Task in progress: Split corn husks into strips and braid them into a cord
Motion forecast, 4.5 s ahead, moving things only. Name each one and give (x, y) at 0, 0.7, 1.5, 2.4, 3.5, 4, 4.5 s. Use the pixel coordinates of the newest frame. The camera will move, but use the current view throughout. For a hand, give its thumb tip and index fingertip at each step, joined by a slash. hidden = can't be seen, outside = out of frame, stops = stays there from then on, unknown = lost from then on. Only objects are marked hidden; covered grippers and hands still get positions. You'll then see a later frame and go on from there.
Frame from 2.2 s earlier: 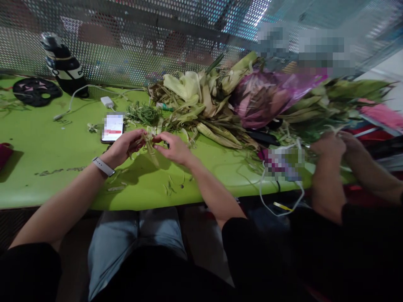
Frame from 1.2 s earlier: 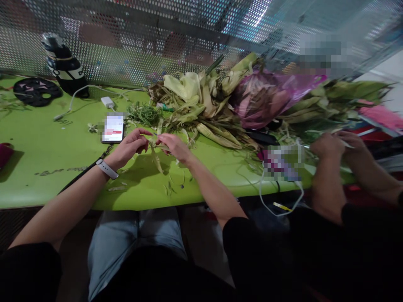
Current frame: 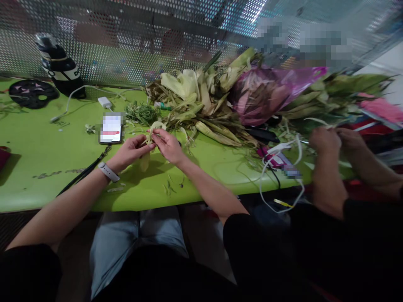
pale green corn husk strips: (151, 138) (151, 140) (145, 143) (149, 141) (152, 145) (155, 149) (148, 144)
left hand: (157, 148)/(154, 146) (155, 150)/(155, 144) (148, 140)/(144, 135) (149, 141)/(149, 134) (157, 153)/(157, 154) (158, 153)/(157, 160) (149, 138)/(152, 145)
right hand: (150, 135)/(145, 135) (151, 137)/(149, 129) (144, 151)/(152, 156) (154, 144)/(155, 142) (146, 138)/(145, 141) (148, 134)/(146, 141) (157, 131)/(154, 141)

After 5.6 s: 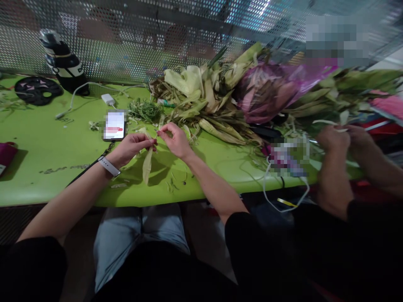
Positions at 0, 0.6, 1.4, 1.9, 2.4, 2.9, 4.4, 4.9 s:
left hand: (156, 141)/(154, 147) (152, 136)/(149, 134) (157, 140)/(155, 142) (158, 143)/(156, 145) (160, 147)/(161, 151) (163, 156)/(161, 157) (148, 131)/(151, 137) (151, 135)/(150, 140)
right hand: (155, 130)/(160, 135) (146, 144)/(151, 149) (155, 128)/(159, 145) (165, 124)/(164, 134) (152, 133)/(151, 139) (147, 138)/(151, 139) (152, 137)/(157, 141) (155, 143)/(156, 141)

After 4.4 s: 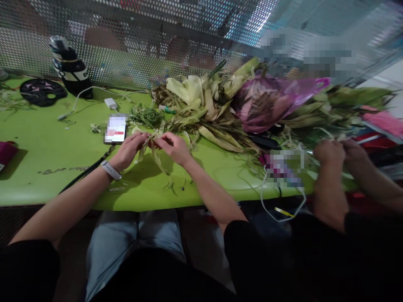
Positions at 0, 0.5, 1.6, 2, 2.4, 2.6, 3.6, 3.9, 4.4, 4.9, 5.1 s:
left hand: (149, 136)/(151, 141) (152, 139)/(151, 145) (157, 138)/(149, 151) (155, 138)/(149, 146) (158, 141)/(156, 146) (157, 140)/(154, 142) (153, 138)/(156, 142) (148, 134)/(151, 135) (154, 139)/(155, 138) (152, 139)/(153, 139) (153, 139)/(151, 138)
right hand: (153, 142)/(157, 145) (155, 147)/(156, 146) (156, 130)/(161, 141) (157, 130)/(159, 139) (153, 132)/(153, 139) (155, 131)/(153, 137) (159, 130)/(159, 133) (155, 138)/(156, 145) (148, 148)/(151, 151) (147, 153)/(152, 156) (151, 151)/(154, 154)

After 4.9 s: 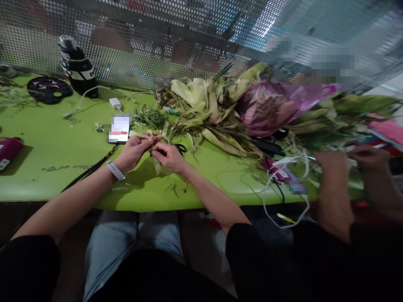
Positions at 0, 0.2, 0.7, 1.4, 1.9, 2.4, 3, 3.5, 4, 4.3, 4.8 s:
left hand: (157, 139)/(157, 140) (157, 140)/(155, 139) (159, 147)/(157, 137) (160, 144)/(157, 144) (160, 153)/(156, 154) (164, 153)/(162, 157) (160, 148)/(159, 154) (159, 148)/(156, 148) (157, 147)/(158, 139) stops
right hand: (151, 153)/(155, 157) (154, 152)/(158, 155) (161, 143)/(160, 142) (161, 142)/(161, 141) (160, 145)/(157, 145) (156, 142)/(156, 140) (161, 139)/(162, 142) (158, 148)/(162, 149) (158, 148)/(160, 145) (157, 145)/(158, 145) (158, 146)/(156, 149)

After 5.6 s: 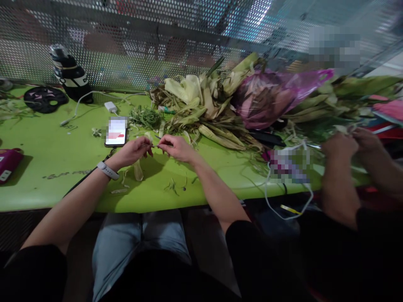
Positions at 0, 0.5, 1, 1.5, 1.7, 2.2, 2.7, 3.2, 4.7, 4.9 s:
pale green corn husk strips: (152, 147) (153, 144) (154, 145) (151, 155) (152, 152) (152, 149) (153, 145) (153, 141) (162, 150) (159, 141)
left hand: (153, 147)/(152, 149) (153, 144)/(152, 147) (155, 151)/(156, 149) (154, 150)/(158, 151) (153, 152)/(160, 155) (152, 149)/(156, 152) (152, 147)/(150, 140) (149, 142)/(154, 135) (158, 153)/(164, 150) (156, 148)/(157, 138)
right hand: (155, 147)/(159, 148) (155, 146)/(158, 147) (155, 139)/(156, 143) (166, 142)/(158, 138) (157, 146)/(154, 146) (159, 148)/(153, 142) (161, 139)/(162, 133) (157, 141)/(157, 143) (157, 141)/(154, 141) (163, 132)/(157, 137)

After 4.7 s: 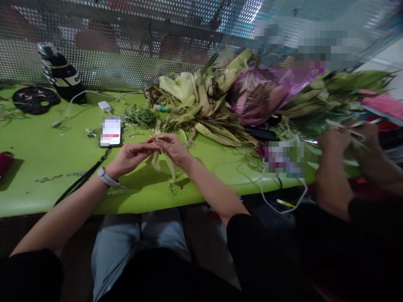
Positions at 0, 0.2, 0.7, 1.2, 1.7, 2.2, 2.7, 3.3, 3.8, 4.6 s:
pale green corn husk strips: (157, 149) (154, 141) (151, 145) (152, 151) (151, 146) (153, 145) (151, 144) (149, 145) (150, 144) (153, 145)
left hand: (153, 153)/(159, 149) (151, 148)/(152, 138) (149, 148)/(151, 139) (148, 146)/(150, 149) (148, 146)/(152, 144) (148, 147)/(147, 148) (147, 145)/(148, 144) (144, 143)/(149, 137) (147, 146)/(150, 142) (148, 148)/(149, 143)
right hand: (152, 141)/(149, 141) (158, 131)/(152, 137) (150, 145)/(151, 144) (151, 147)/(152, 148) (151, 143)/(153, 145) (156, 142)/(157, 143) (156, 145)/(156, 145) (152, 148)/(150, 137) (153, 142)/(153, 141) (163, 133)/(165, 127)

